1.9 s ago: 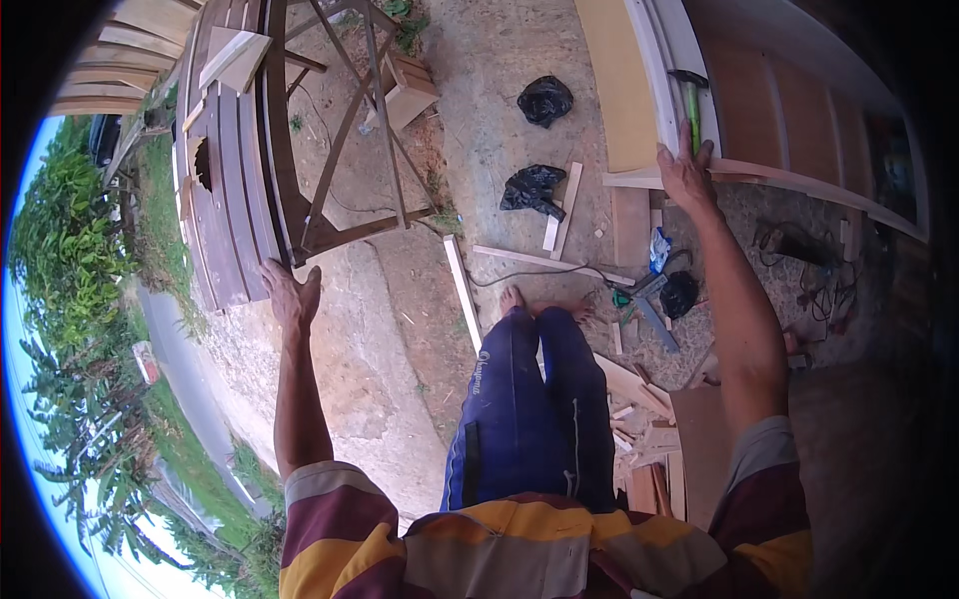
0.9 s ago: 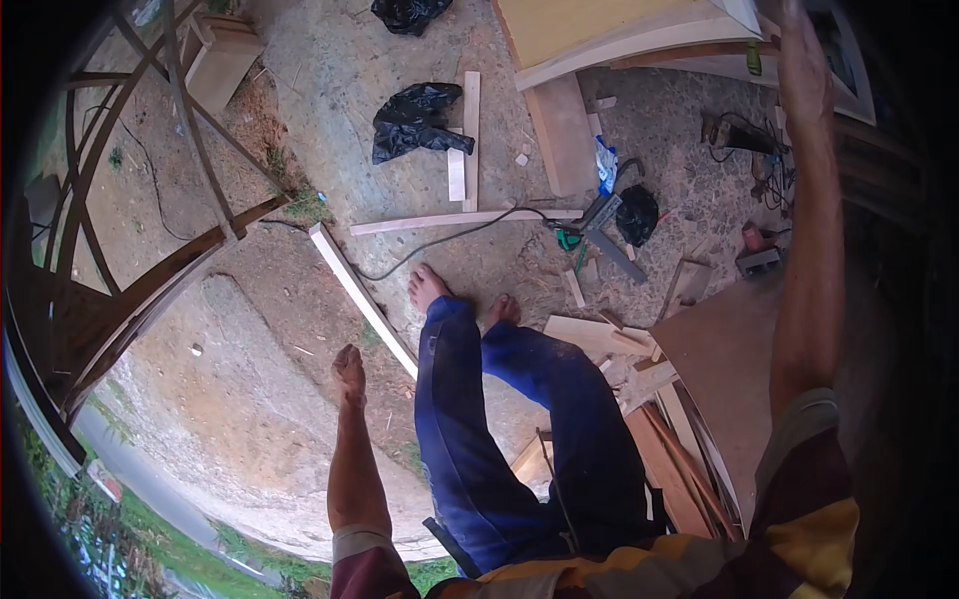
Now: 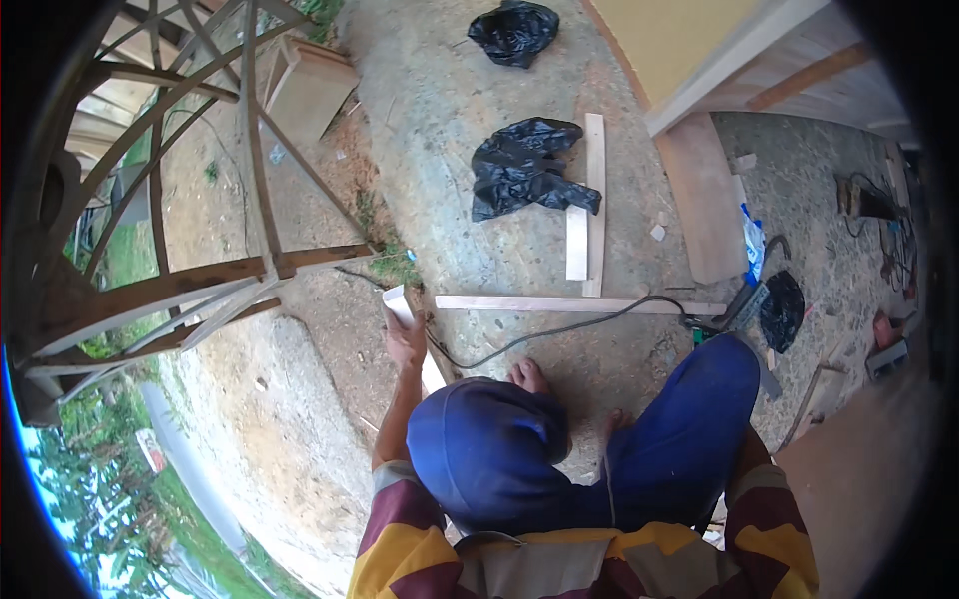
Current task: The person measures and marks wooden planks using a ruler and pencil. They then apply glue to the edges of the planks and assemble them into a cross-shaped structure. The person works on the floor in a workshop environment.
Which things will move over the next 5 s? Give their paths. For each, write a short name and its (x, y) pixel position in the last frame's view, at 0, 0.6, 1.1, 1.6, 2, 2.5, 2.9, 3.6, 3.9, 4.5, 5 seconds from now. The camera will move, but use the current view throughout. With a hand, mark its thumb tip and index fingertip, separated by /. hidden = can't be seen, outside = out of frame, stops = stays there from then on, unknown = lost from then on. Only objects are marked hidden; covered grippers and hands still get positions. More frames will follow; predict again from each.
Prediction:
wide pale wooden plank: (421, 353) (320, 434) (287, 370) (573, 404) (599, 361) (564, 381) (563, 384) (608, 499) (587, 513) (551, 523) (552, 572)
steel try square: (748, 322) (748, 322) (748, 322) (748, 322) (748, 322) (824, 385) (865, 316) (636, 146) (582, 129) (477, 95) (533, 42)
green pencil: hidden hidden hidden hidden hidden hidden (798, 430) (758, 445) (647, 522) (612, 515) (638, 537)
left hand: (422, 315)/(387, 302) (244, 316)/(312, 244) unknown
right hand: (720, 345)/(731, 341) (717, 314)/(732, 319) (716, 305)/(723, 308) (712, 387)/(721, 368) (703, 378)/(725, 358) (851, 421)/(851, 416) (852, 424)/(846, 398) (758, 412)/(730, 375) (714, 448)/(692, 428) (669, 455)/(664, 410) (711, 492)/(720, 437)

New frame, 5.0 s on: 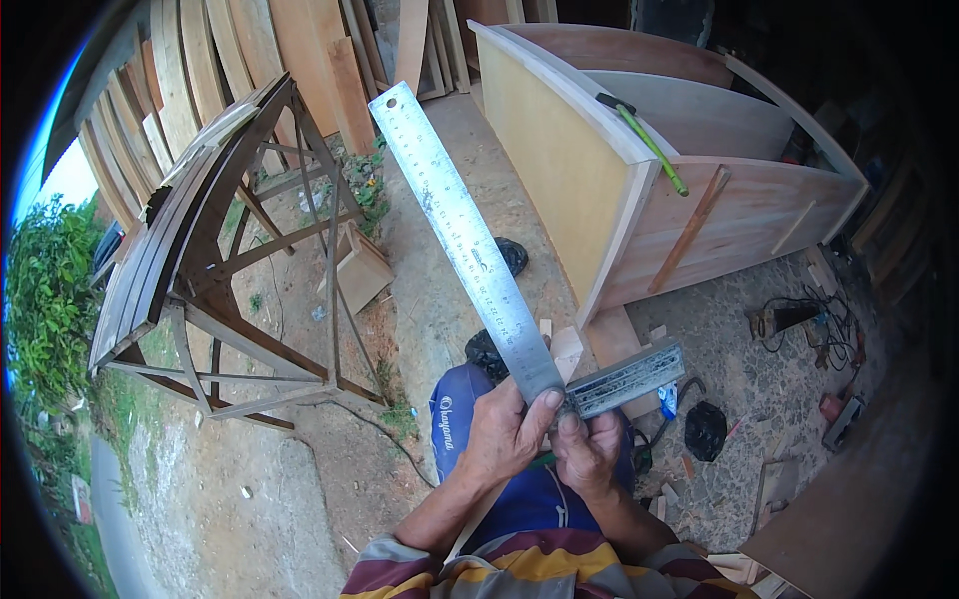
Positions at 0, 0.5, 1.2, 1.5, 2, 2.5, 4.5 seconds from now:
wide pale wooden plank: (502, 487) (568, 358) (481, 465) (477, 469) (488, 486) (496, 490) (544, 488)
steel try square: (491, 285) (487, 284) (448, 291) (437, 295) (454, 290) (472, 290) (594, 424)
green pencil: (542, 460) (551, 467) (575, 496) (585, 477) (609, 430) (619, 405) (625, 388)
left hand: (555, 393)/(552, 368) (559, 404)/(557, 382) (513, 375)/(515, 371) (499, 374)/(503, 383) (522, 383)/(523, 385) (535, 389)/(537, 382) (560, 414)/(594, 444)
right hand: (565, 421)/(562, 399) (570, 420)/(563, 413) (573, 437)/(565, 422) (599, 450)/(582, 427) (603, 405)/(589, 393) (577, 393)/(580, 381) (598, 400)/(624, 395)

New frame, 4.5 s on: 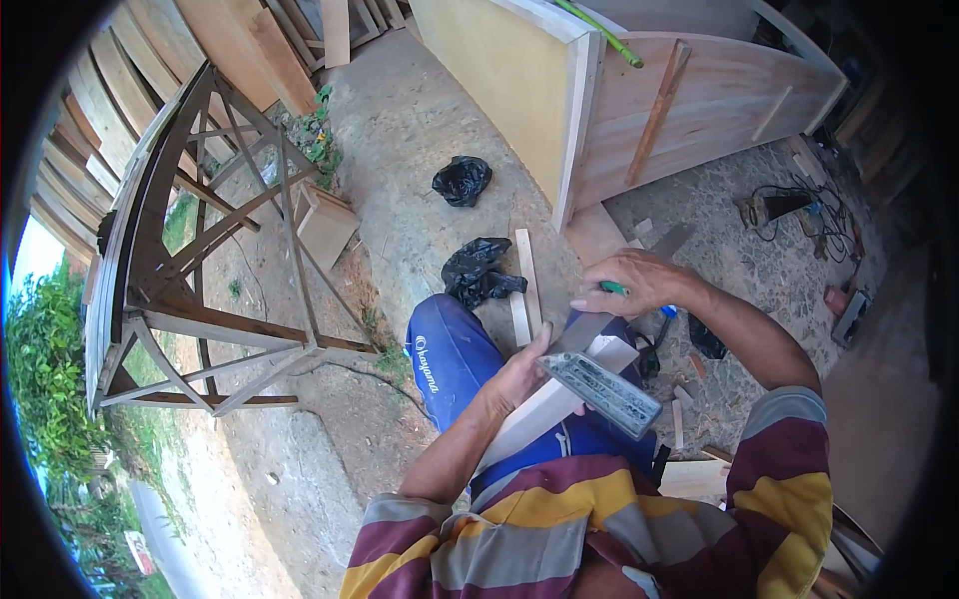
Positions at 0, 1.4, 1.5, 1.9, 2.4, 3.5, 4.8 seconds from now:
wide pale wooden plank: (542, 412) (525, 402) (526, 401) (527, 403) (526, 403) (522, 393) (496, 408)
steel try square: (584, 332) (563, 325) (563, 324) (566, 323) (567, 321) (553, 315) (572, 297)
green pencil: (611, 288) (640, 351) (641, 352) (642, 349) (643, 345) (631, 325) (629, 330)
left hand: (544, 326)/(589, 355) (512, 357)/(575, 348) (511, 357)/(575, 346) (510, 349)/(576, 343) (507, 343)/(573, 345) (502, 343)/(561, 340) (505, 304)/(550, 314)
right hand: (583, 305)/(613, 296) (601, 335)/(613, 330) (600, 336)/(612, 331) (603, 334)/(614, 334) (607, 332)/(609, 330) (607, 323)/(609, 313) (596, 331)/(614, 302)

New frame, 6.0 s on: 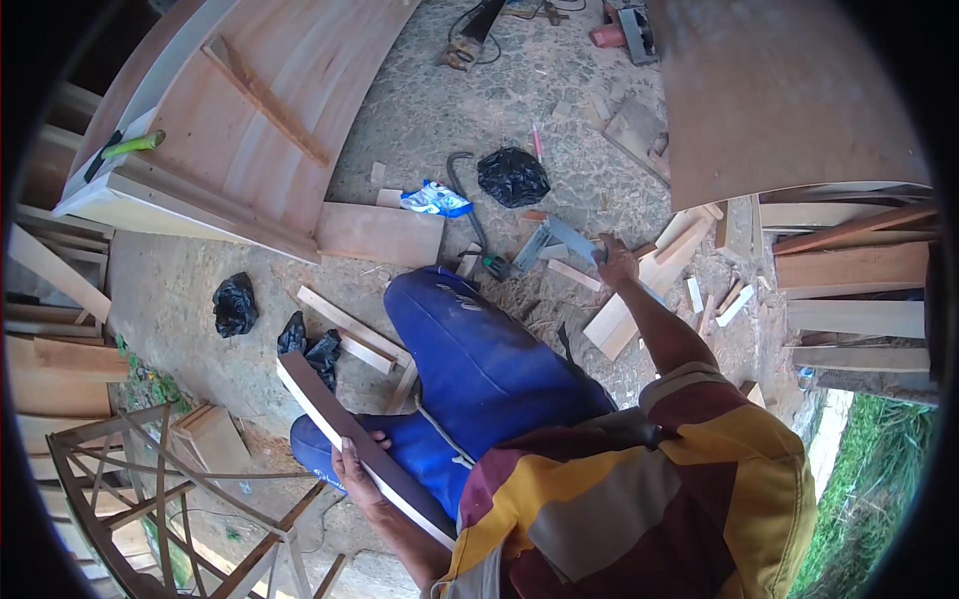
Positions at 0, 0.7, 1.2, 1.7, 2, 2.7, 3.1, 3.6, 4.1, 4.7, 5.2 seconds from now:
wide pale wooden plank: (360, 446) (393, 428) (448, 447) (464, 438) (454, 431) (407, 436) (391, 413) (386, 420) (390, 405) (396, 395) (383, 393)
narrow pale wooden plank: (402, 389) (402, 389) (402, 389) (402, 389) (398, 379) (245, 469) (329, 419) (328, 415) (294, 401) (323, 395) (335, 375)
green pencil: hidden (495, 252) (455, 389) (473, 411) (463, 407) (406, 392) (394, 383) hidden hidden hidden hidden
left hand: (344, 437)/(353, 422) (377, 387)/(373, 371) (443, 421)/(419, 393) (413, 434)/(404, 427) (416, 433)/(403, 423) (365, 520)/(357, 514) (429, 498)/(430, 492) (425, 496)/(429, 488) (404, 494)/(394, 487) (412, 488)/(404, 486) (402, 485)/(397, 474)
right hand: (596, 254)/(602, 235) (470, 266)/(463, 249) (459, 379)/(417, 383) (465, 391)/(442, 404) (456, 389)/(434, 399) (395, 380)/(381, 385) (390, 365)/(362, 370) (365, 393)/(347, 348) (404, 366)/(349, 337) (402, 354)/(365, 334) (366, 350)/(359, 330)

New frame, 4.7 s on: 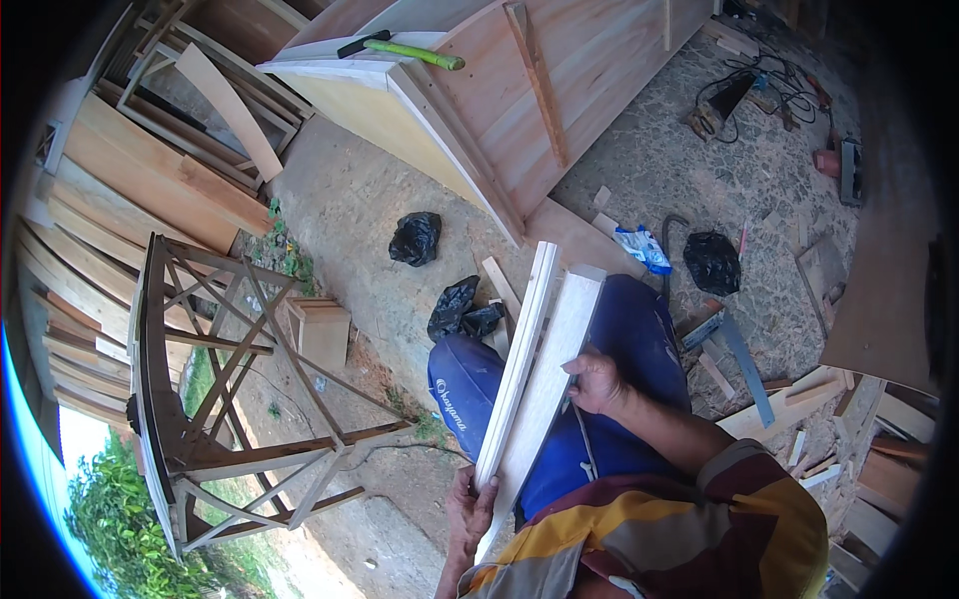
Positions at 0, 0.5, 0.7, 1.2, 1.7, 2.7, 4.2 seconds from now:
wide pale wooden plank: (542, 397) (539, 390) (539, 388) (539, 394) (542, 418) stops
narrow pale wooden plank: (515, 367) (528, 358) (529, 356) (512, 344) (447, 419) (408, 316) (547, 348)
left hand: (495, 479)/(488, 472) (489, 471)/(489, 460) (492, 470)/(489, 450) (480, 458)/(464, 432) (458, 411)/(462, 384) (425, 395)/(418, 369) (548, 426)/(539, 391)
right hand: (571, 367)/(544, 332) (547, 348)/(546, 327) (548, 345)/(549, 323) (557, 349)/(548, 329) (585, 318)/(565, 313) (564, 349)/(550, 330) (562, 299)/(562, 299)

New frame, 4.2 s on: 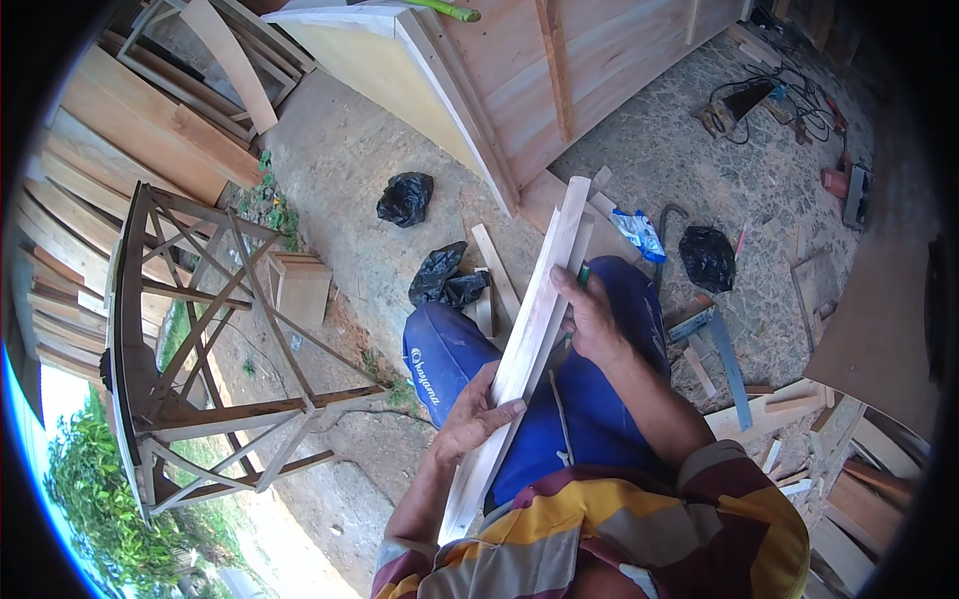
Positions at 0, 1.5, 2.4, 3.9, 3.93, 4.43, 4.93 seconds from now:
wide pale wooden plank: (517, 389) (521, 390) (569, 342) (555, 352) stops
narrow pale wooden plank: (536, 322) (627, 325) (765, 299) (754, 371) stops
green pencil: (583, 277) (599, 359) hidden (571, 388) (572, 388) (535, 401) (573, 364)
green and black tape measure: hidden hidden hidden (506, 362) (498, 366) (497, 445) (461, 450)
left hand: (528, 404)/(520, 366) (556, 403)/(538, 353) (511, 375)/(523, 356) (509, 377)/(498, 323) (493, 376)/(498, 328) (488, 434)/(511, 405) (469, 436)/(470, 433)
right hand: (555, 273)/(555, 272) (591, 355)/(589, 325) (748, 349)/(753, 357) (542, 391)/(551, 391) (544, 393)/(547, 387) (511, 433)/(500, 410) (546, 373)/(552, 368)

